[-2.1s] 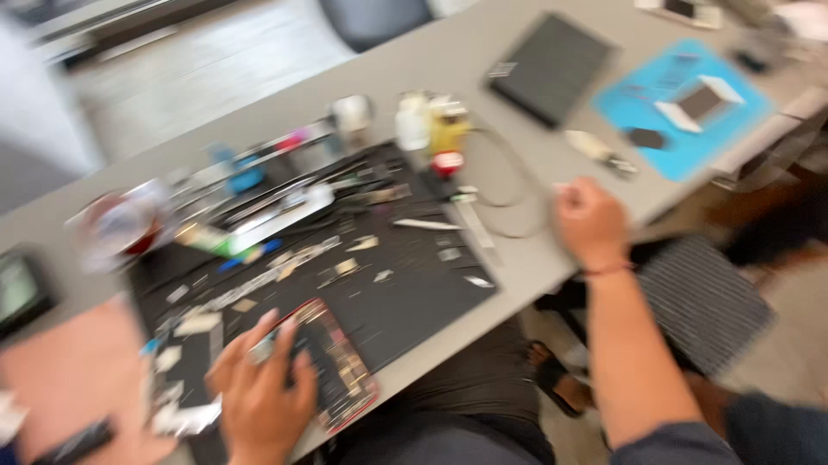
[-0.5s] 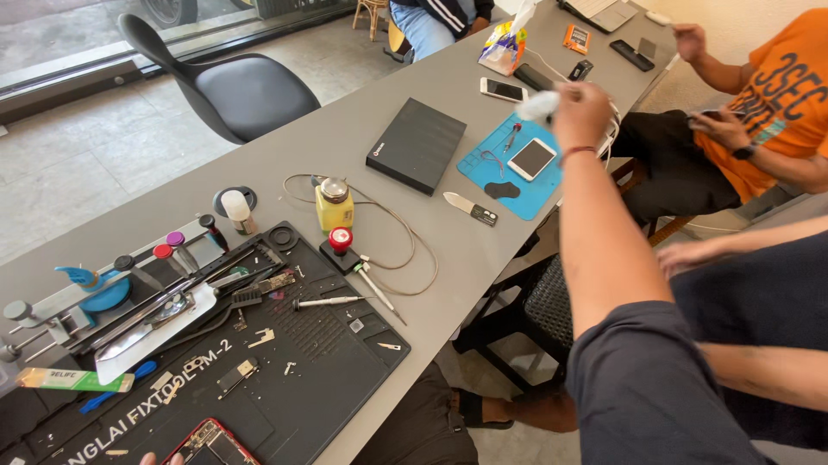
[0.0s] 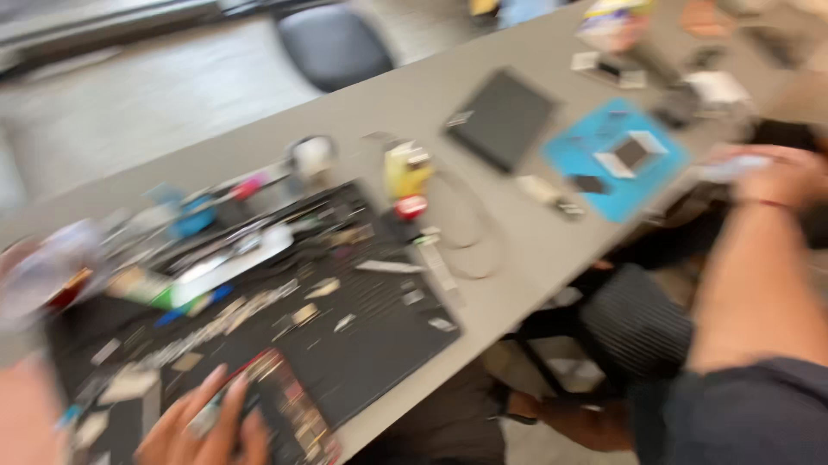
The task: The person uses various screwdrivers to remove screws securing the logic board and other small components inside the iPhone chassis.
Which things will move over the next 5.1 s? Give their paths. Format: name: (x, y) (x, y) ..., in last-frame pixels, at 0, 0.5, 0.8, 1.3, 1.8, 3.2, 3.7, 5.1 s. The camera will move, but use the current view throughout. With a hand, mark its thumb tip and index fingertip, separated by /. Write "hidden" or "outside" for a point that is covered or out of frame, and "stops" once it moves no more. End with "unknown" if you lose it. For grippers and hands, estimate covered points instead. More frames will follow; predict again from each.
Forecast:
dark grey screwdriver with silver cap: (207, 416) (224, 396) (222, 413) (209, 389) (390, 256) (282, 323) (326, 275) (405, 238)
left hand: (247, 393)/(253, 371) (244, 407)/(239, 369) (231, 424)/(230, 393) (191, 438)/(193, 404) (234, 403)/(234, 390) (246, 396)/(239, 377) (248, 398)/(238, 378) outside
right hand: (697, 142)/(669, 130) (434, 269)/(432, 243) (195, 458)/(189, 418) (212, 395)/(233, 380) (391, 221)/(387, 252) (275, 336)/(276, 291) (312, 276)/(329, 249) (419, 238)/(407, 244)

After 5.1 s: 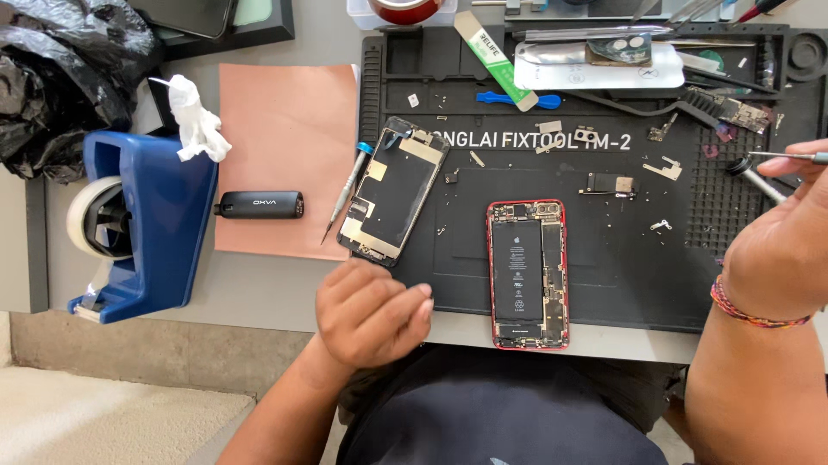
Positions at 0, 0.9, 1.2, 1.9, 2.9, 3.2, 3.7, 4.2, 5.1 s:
dark grey screwdriver with silver cap: (802, 158) (783, 156) (794, 156) (819, 157) (625, 253) (635, 322) (598, 336) (645, 375) (567, 225)
left hand: (429, 300)/(425, 291) (423, 223)/(437, 230) (442, 231)/(439, 232) (450, 246)/(445, 248) (533, 294)/(524, 260) (528, 299)/(542, 271) (536, 304)/(549, 276) (539, 308)/(548, 286) (531, 309)/(538, 284)
right hand: outside/(795, 168) (827, 149)/(788, 140) (823, 145)/(789, 143) outside/(816, 141) (603, 243)/(603, 224) (604, 308)/(609, 296) (606, 321)/(585, 297) (606, 367)/(577, 311) (588, 207)/(546, 207)

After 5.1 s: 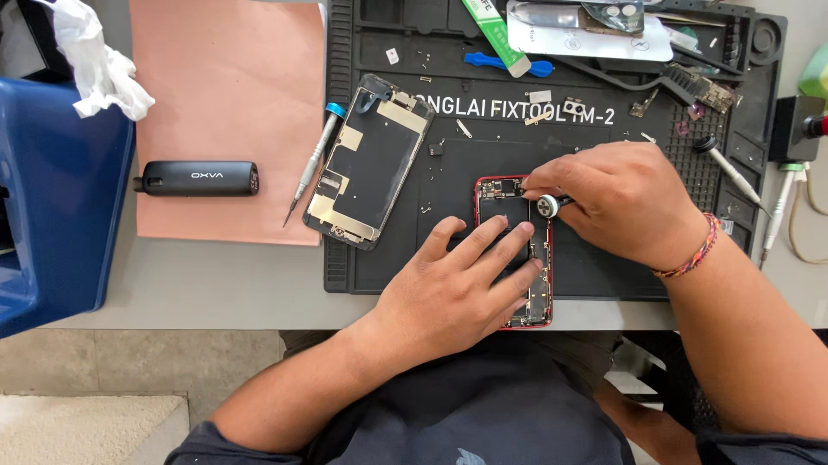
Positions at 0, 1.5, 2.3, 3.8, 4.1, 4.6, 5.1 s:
red opened iPhone chassis: (514, 252) (514, 252) (514, 252) (514, 252) (516, 249) (502, 270) (472, 258)
dark grey screwdriver with silver cap: (554, 204) (555, 209) (612, 382) (627, 354) (609, 319) (620, 355) (731, 338)
left hand: (526, 293)/(534, 267) (526, 299)/(535, 267) (535, 294)/(541, 274) (524, 337)/(520, 312) (515, 352)/(511, 323) (501, 293)/(441, 210) (526, 271)/(500, 204)
right hand: (574, 186)/(535, 186) (556, 186)/(534, 190) (600, 352)/(544, 289) (576, 337)/(573, 306) (554, 320)/(540, 305) (557, 345)/(544, 330) (711, 336)/(691, 312)

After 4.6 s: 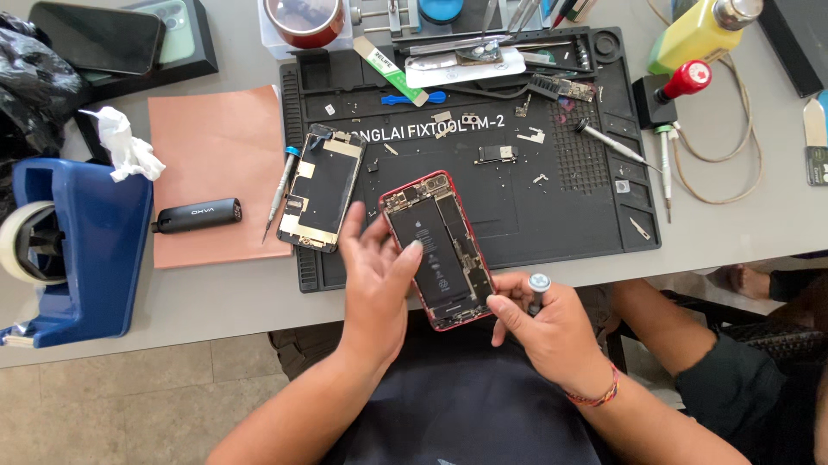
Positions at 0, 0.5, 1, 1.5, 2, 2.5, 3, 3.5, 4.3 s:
red opened iPhone chassis: (439, 251) (418, 248) (417, 247) (422, 247) (404, 246) (385, 241) (352, 219) (363, 247) (421, 249)
dark grey screwdriver with silver cap: (537, 294) (615, 259) (708, 198) (707, 193) (692, 173) stops
SIM ejector pin on red string: hidden outside outside outside outside outside outside (749, 158) (477, 242)
left hand: (416, 251)/(371, 204) (443, 238)/(419, 194) (435, 236)/(417, 198) (443, 233)/(423, 191) (425, 233)/(409, 204) (403, 232)/(393, 186) (367, 221)/(361, 184) (394, 233)/(368, 205) (436, 240)/(410, 205)
right hand: (490, 300)/(479, 292) (602, 262)/(589, 250) (696, 211)/(708, 193) (691, 193)/(705, 174) (737, 172)/(741, 165) outside outside outside (479, 243)/(490, 247)

